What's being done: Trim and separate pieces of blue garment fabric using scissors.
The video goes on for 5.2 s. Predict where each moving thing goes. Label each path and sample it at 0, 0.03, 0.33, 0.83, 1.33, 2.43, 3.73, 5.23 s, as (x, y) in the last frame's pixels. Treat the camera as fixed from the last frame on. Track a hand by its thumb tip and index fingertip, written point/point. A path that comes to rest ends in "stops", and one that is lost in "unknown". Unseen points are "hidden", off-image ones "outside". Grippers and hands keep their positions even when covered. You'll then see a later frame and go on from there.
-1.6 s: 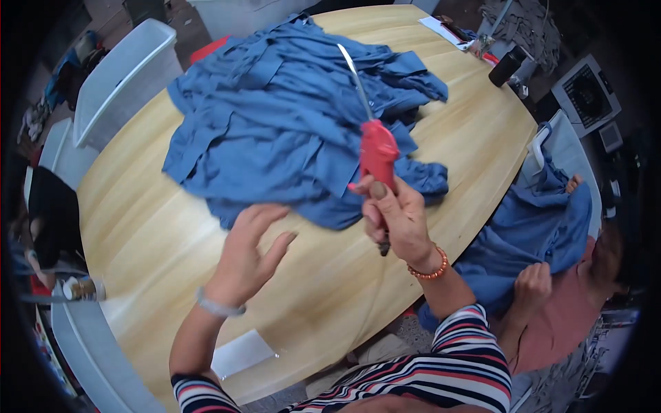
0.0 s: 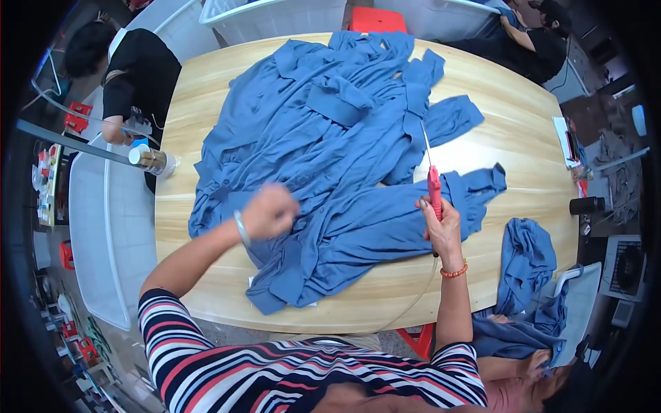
red air blow gun: (434, 188) (435, 181) (428, 188) (451, 214) (462, 242) (411, 337) (431, 327) (447, 316)
pile of blue garments: (315, 139) (315, 137) (315, 131) (356, 162) (351, 182) stops
blue garment: (362, 232) (362, 232) (362, 232) (362, 232) (362, 232) (379, 273) (372, 281) (375, 279)
left hand: (282, 227)/(284, 226) (280, 191)/(282, 187) (298, 78)/(278, 66) (362, 134)/(372, 119) (334, 190)/(326, 188) (358, 284)/(357, 283) (379, 298)/(381, 294) (345, 296)/(336, 274)
right hand: (423, 202)/(421, 203) (423, 195)/(422, 196) (420, 200)/(420, 202) (437, 223)/(435, 219) (450, 247)/(443, 251) (419, 345)/(424, 335) (435, 337)/(439, 324) (446, 323)/(448, 313)

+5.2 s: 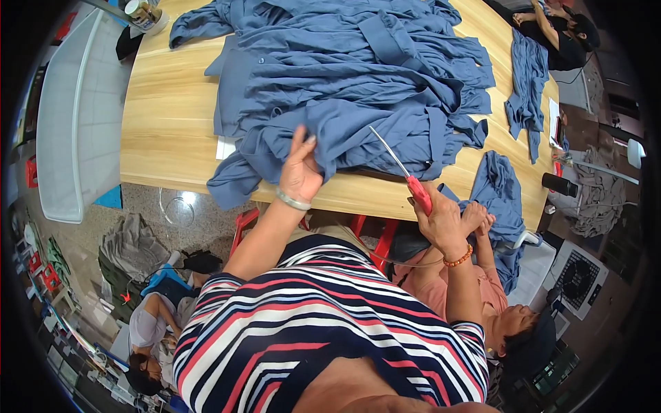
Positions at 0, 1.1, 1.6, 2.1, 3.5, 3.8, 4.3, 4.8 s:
red air blow gun: (417, 192) (396, 198) (395, 198) (383, 198) hidden hidden (390, 181) (349, 140)
blue garment: (346, 139) (334, 145) (333, 143) (335, 141) (360, 159) (491, 166) (507, 165) (507, 165)
blue garment: hidden hidden hidden hidden hidden (330, 151) (330, 148) (312, 146)
left hand: (314, 138)/(307, 120) (301, 140)/(310, 133) (308, 143)/(304, 140) (309, 139)/(310, 144) (401, 226)/(402, 228) (428, 245)/(437, 241) (238, 185)/(230, 161) (213, 180)/(227, 155)
right hand: (416, 200)/(419, 189) (396, 206)/(397, 194) (397, 205)/(398, 191) (387, 207)/(388, 194) (362, 228)/(364, 213) (503, 215)/(506, 218) (386, 181)/(397, 181) (334, 171)/(356, 143)

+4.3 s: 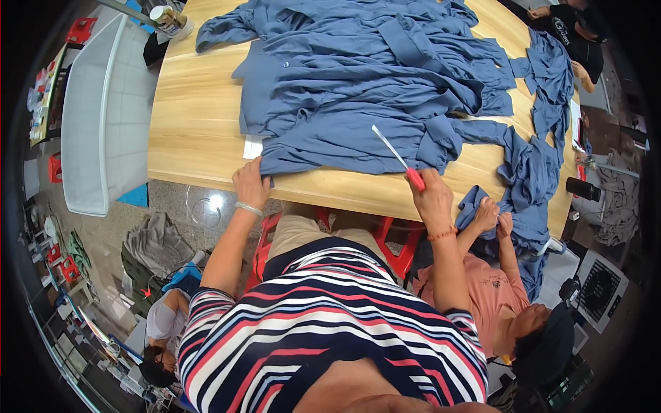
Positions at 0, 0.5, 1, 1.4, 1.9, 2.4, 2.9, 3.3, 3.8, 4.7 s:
red air blow gun: (414, 179) (374, 138) (498, 93) (444, 74) (450, 72) (558, 71) (450, 71) (421, 111) (378, 68) (399, 102)
blue garment: (356, 145) (337, 139) (343, 113) (338, 42) (361, 38) (358, 51) (363, 31) stops
left hand: (265, 179)/(258, 155) (240, 170)/(255, 147) (209, 94)/(232, 75) (270, 78)/(262, 64) (276, 80)/(269, 93) (210, 41)/(220, 51) (317, 47)/(319, 47) (351, 33)/(352, 39) (343, 42)/(339, 46) (345, 53)/(344, 55)
right hand: (411, 179)/(422, 179) (360, 168)/(382, 141) (496, 127)/(494, 101) (435, 86)/(449, 98) (432, 83)/(437, 95) (536, 81)/(532, 91) (443, 82)/(456, 81) (418, 119)/(423, 109) (380, 79)/(393, 75) (394, 111)/(406, 107)

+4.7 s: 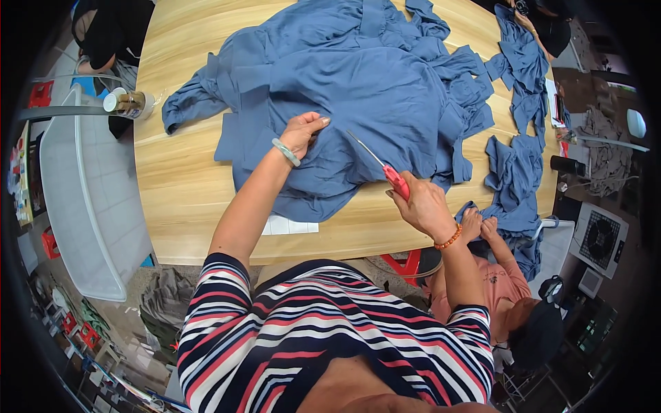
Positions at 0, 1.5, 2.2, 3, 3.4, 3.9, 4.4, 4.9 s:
red air blow gun: (396, 181) hidden (430, 190) (402, 212) (394, 225) (397, 217) (402, 219) (374, 207)
blue garment: (351, 114) (491, 160) (499, 194) stops
left hand: (329, 122)/(328, 123) (459, 260)/(460, 258) (300, 202)/(299, 192) (313, 174)/(315, 167) (338, 182)/(339, 178) (326, 181)/(327, 174) (301, 176)/(300, 178) (294, 176)/(292, 178)
right hand: (392, 193)/(403, 184) (506, 216)/(509, 211) (428, 200)/(430, 181) (402, 222)/(400, 202) (398, 237)/(395, 219) (397, 230)/(394, 213) (401, 228)/(399, 211) (379, 220)/(382, 206)

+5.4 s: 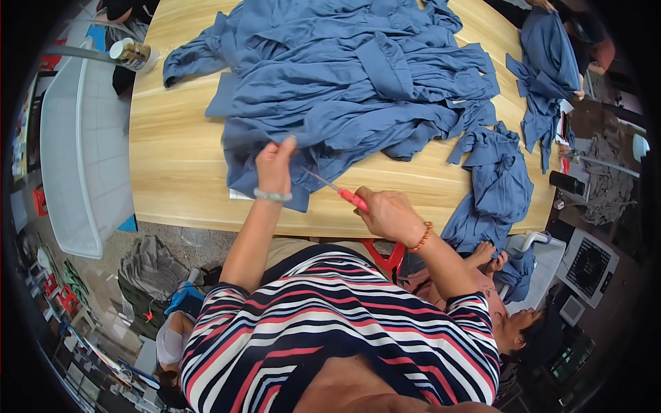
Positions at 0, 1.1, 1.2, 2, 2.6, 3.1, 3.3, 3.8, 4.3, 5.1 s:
red air blow gun: (352, 199) (449, 158) (446, 157) (395, 189) (391, 180) (381, 170) (381, 175) (359, 171) (380, 173) (362, 171)
blue garment: (325, 139) (494, 168) stops
blue garment: (346, 81) (331, 87) (326, 93) (339, 102) (329, 100) (322, 94) (329, 90) (324, 91) (351, 84) (338, 85)
left hand: (293, 138)/(292, 142) (278, 146)/(281, 142) (281, 166)/(285, 162) (342, 136)/(341, 135) (246, 132)/(251, 112) (306, 119)/(313, 110) (315, 121)/(321, 116) (299, 140)/(303, 134) (310, 118)/(315, 101) (284, 115)/(285, 114)
right hand: (361, 210)/(365, 201) (437, 166)/(439, 158) (435, 165)/(437, 157) (390, 204)/(395, 190) (388, 189)/(390, 172) (381, 181)/(383, 163) (382, 186)/(383, 170) (364, 186)/(371, 177) (380, 177)/(384, 166) (361, 183)/(365, 176)

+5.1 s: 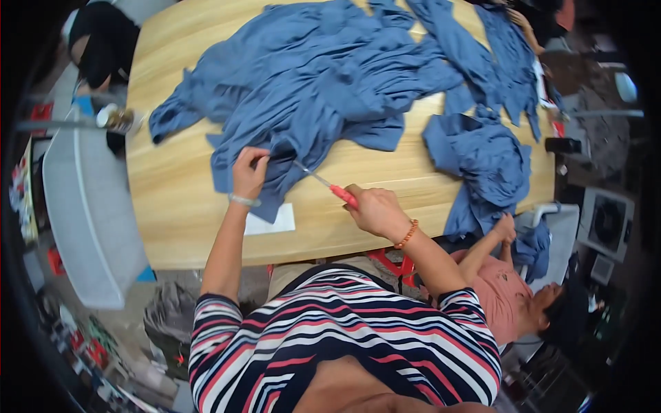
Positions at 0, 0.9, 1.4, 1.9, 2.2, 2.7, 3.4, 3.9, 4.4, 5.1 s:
red air blow gun: (344, 196) (430, 198) (464, 199) (432, 172) (378, 197) (349, 200) (385, 154) (379, 148) (376, 153) (354, 205)
blue garment: (305, 119) (413, 212) (466, 175) stops
blue garment: hidden (310, 122) (310, 124) (325, 154) (333, 150) (327, 153) (328, 170) (331, 163) (320, 174) (326, 163)
left hand: (263, 159)/(264, 157) (377, 327)/(381, 332) (246, 153)/(241, 142) (308, 211)/(305, 203) (324, 179)/(324, 159) (310, 185)/(313, 168) (282, 184)/(281, 179) (320, 181)/(320, 169) (220, 197)/(217, 195) (314, 185)/(323, 169)
right hand: (345, 209)/(348, 200) (378, 195)/(380, 195) (456, 198)/(455, 197) (423, 185)/(428, 164) (375, 210)/(380, 193) (352, 209)/(353, 192) (378, 161)/(386, 147) (376, 156)/(382, 142) (371, 162)/(376, 147) (356, 217)/(360, 203)

